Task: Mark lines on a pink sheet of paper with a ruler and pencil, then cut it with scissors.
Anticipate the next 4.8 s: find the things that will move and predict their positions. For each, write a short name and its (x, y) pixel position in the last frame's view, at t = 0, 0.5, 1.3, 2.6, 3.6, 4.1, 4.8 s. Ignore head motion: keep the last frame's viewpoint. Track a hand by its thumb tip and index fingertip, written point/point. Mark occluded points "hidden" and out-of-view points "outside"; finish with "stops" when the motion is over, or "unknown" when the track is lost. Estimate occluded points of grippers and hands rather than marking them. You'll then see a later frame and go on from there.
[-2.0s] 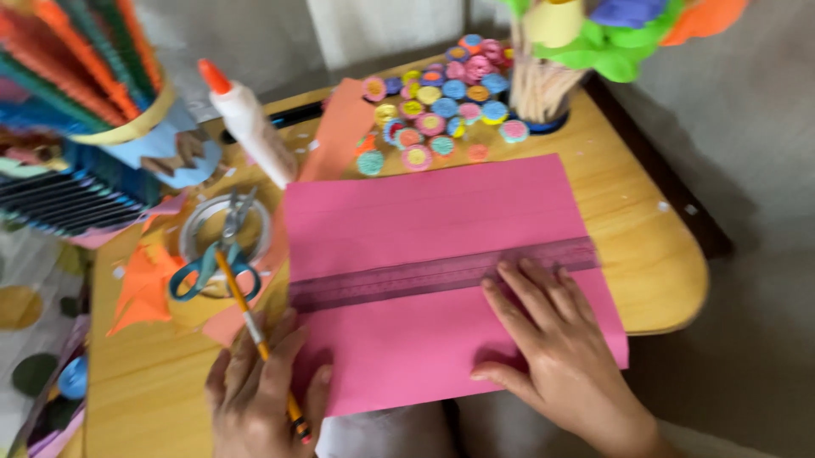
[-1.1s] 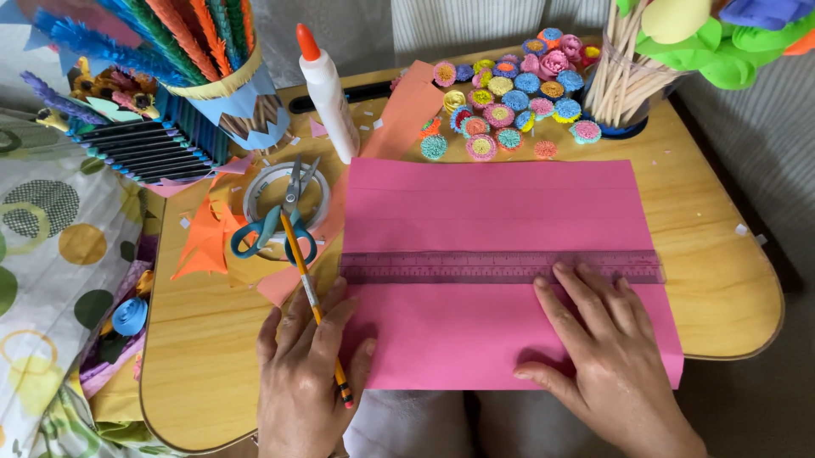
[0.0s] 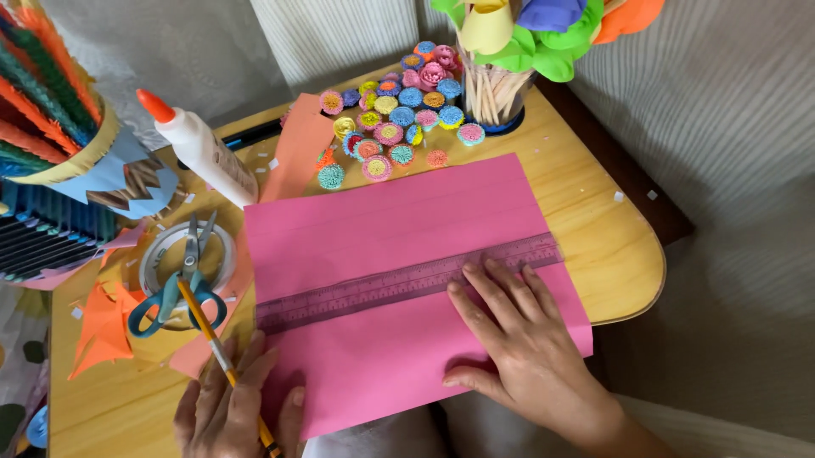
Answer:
yellow pencil: (227, 366) (228, 367) (231, 374) (403, 289) (471, 217) (441, 218) (238, 258)
left hand: (293, 381)/(273, 354) (303, 387)/(270, 351) (309, 394)/(268, 357) (324, 287)/(398, 288) (491, 213)/(484, 216) (462, 221)/(457, 224) (270, 267)/(266, 274)
right hand: (438, 376)/(451, 287) (439, 379)/(450, 288) (438, 390)/(444, 292) (399, 414)/(407, 287) (401, 416)/(411, 287) (402, 412)/(408, 286) (414, 409)/(406, 287)

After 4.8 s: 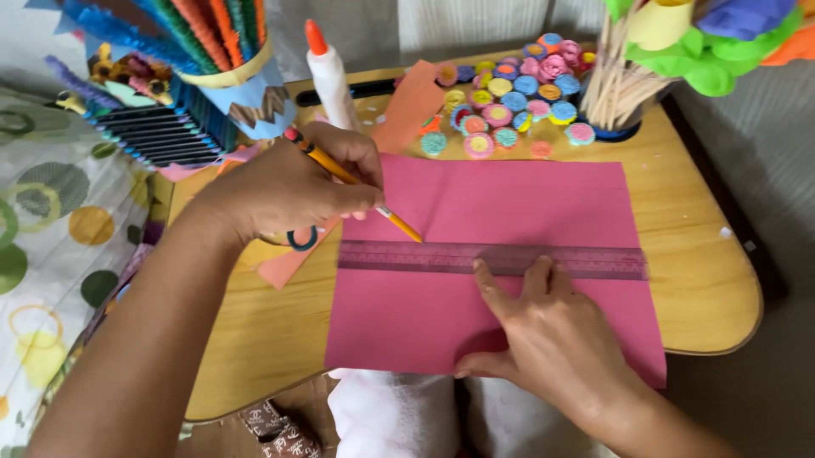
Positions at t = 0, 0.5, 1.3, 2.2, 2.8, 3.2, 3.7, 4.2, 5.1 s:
yellow pencil: (355, 186) (277, 186) (236, 238) (373, 266) (381, 258) (378, 260) (354, 260) (475, 296) (565, 283)
left hand: (379, 202)/(375, 207) (302, 203)/(300, 210) (263, 241)/(279, 205) (377, 297)/(388, 270) (380, 283)/(389, 276) (381, 283)/(388, 285) (397, 279)/(384, 263) (485, 290)/(503, 296) (574, 289)/(589, 277)
right hand: (456, 376)/(481, 261) (456, 377)/(482, 262) (456, 376)/(482, 259) (460, 360)/(484, 260) (565, 251)/(519, 255) (573, 288)/(434, 254) (569, 273)/(432, 257) (558, 247)/(450, 218) (517, 209)/(429, 255)

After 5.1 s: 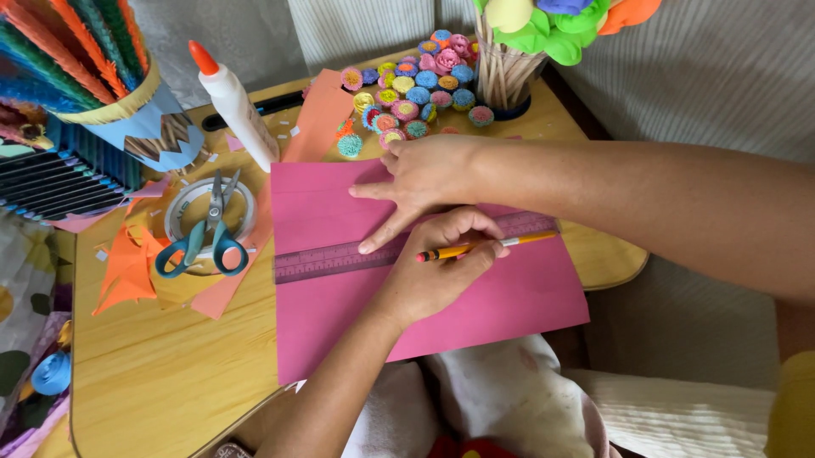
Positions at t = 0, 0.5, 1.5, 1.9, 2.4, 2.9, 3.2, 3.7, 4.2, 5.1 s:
pink sheet of paper: (420, 256) (420, 256) (420, 256) (420, 256) (420, 256) (420, 256) (417, 245) (414, 231) stops
translucent plastic ruler: (418, 247) (417, 246) (426, 242) (427, 240) (423, 238) (419, 256) (418, 290) (426, 268) stops
yellow pencil: (486, 246) (488, 246) (211, 278) (139, 288) (182, 318) (293, 361) (297, 361) (263, 346) (251, 342) (253, 342)
left hand: (494, 248)/(505, 236) (495, 245)/(507, 236) (234, 277)/(247, 284) (157, 283)/(185, 289) (220, 352)/(232, 332) (357, 368)/(322, 354) (356, 361)/(322, 347) (322, 344)/(293, 332) (315, 348)/(278, 327) (319, 351)/(282, 321)
right hand: (439, 191)/(367, 250) (443, 196)/(368, 248) (488, 222)/(369, 248) (490, 218)/(370, 248) (490, 220)/(373, 224) (445, 361)/(438, 268) (442, 393)/(433, 310) (449, 363)/(445, 285) (451, 371)/(440, 291) (449, 357)/(444, 281)

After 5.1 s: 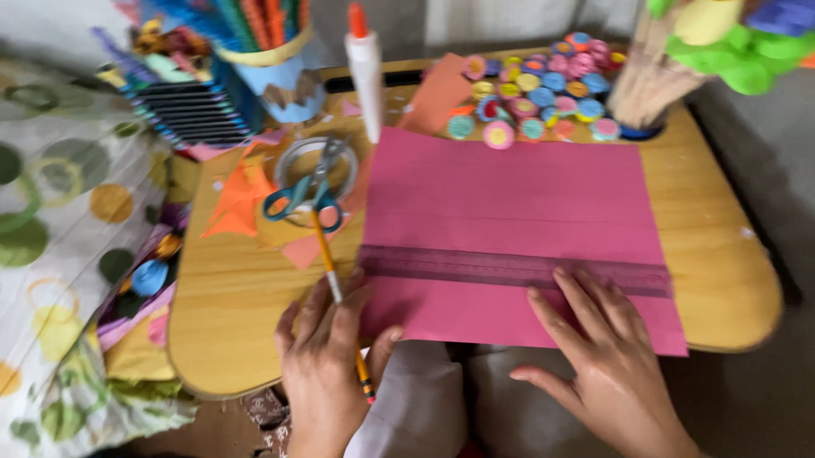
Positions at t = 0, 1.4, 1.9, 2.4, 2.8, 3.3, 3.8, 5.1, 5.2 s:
right hand: (516, 372)/(533, 294) (513, 367)/(530, 292) (515, 369)/(530, 292) (515, 370)/(531, 293) (512, 372)/(528, 293) (513, 372)/(530, 294) (519, 369)/(536, 284) (548, 262)/(486, 260) (550, 257)/(480, 260)

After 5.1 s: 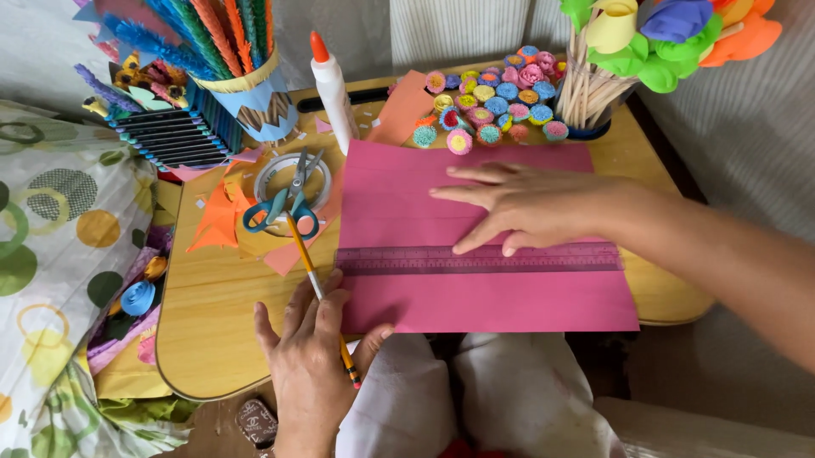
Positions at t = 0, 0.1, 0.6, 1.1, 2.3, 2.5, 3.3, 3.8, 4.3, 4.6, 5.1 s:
yellow pencil: (322, 296) (321, 296) (322, 295) (330, 306) (551, 272) (555, 273) (416, 265) (291, 256) (237, 254) (183, 267) (318, 300)
left hand: (387, 327)/(345, 300) (387, 329)/(344, 295) (386, 325)/(345, 295) (328, 329)/(322, 282) (577, 277)/(583, 266) (579, 273)/(585, 263) (446, 267)/(447, 260) (328, 263)/(328, 260) (277, 268)/(277, 262) (242, 249)/(245, 241) (365, 320)/(339, 282)
right hand: (515, 253)/(458, 254) (516, 248)/(453, 255) (512, 253)/(420, 252) (514, 254)/(414, 254) (507, 240)/(420, 254) (509, 242)/(420, 255) (513, 248)/(434, 241) (515, 251)/(421, 251) (512, 250)/(418, 251) (510, 250)/(419, 248) (547, 286)/(541, 242)

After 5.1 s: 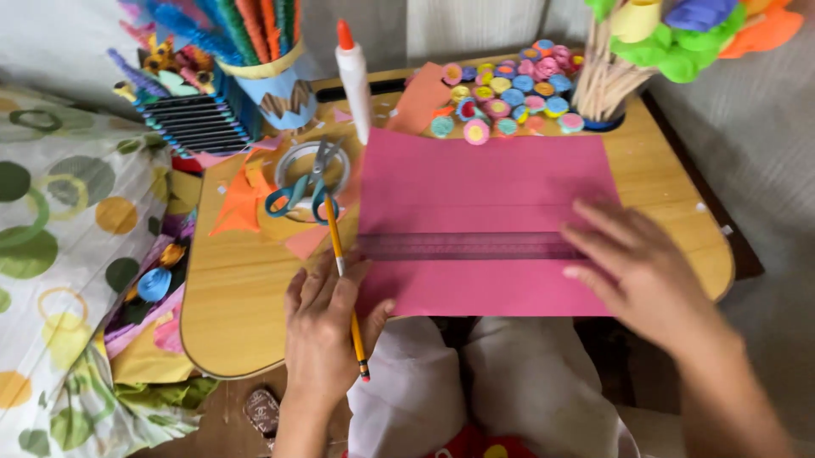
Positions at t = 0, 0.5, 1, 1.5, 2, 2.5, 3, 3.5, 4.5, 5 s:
pink sheet of paper: (490, 220) (490, 220) (494, 227) (496, 237) (480, 253) (467, 231) (407, 181) (402, 200) (415, 196) (415, 196)
translucent plastic ruler: (490, 246) (495, 250) (495, 252) (497, 266) (488, 287) (479, 298) (421, 263) (416, 271) (430, 269) (428, 263)
yellow pencil: (345, 282) (340, 288) (346, 299) (364, 310) (344, 341) (339, 385) (282, 296) (269, 322) (263, 335) (290, 328)
left hand: (390, 303)/(366, 266) (390, 304)/(367, 277) (396, 317)/(370, 279) (394, 320)/(385, 306) (357, 350)/(370, 327) (340, 365)/(359, 342) (290, 292)/(300, 287) (311, 313)/(292, 302) (322, 329)/(294, 317) (362, 337)/(301, 306)
right hand: (569, 272)/(563, 230) (597, 280)/(599, 250) (581, 179)/(572, 144) (574, 194)/(571, 169) (574, 203)/(579, 190) (588, 150)/(620, 117) (499, 103)/(508, 94) (465, 335)/(445, 264) (437, 360)/(445, 290) (436, 354)/(441, 289)

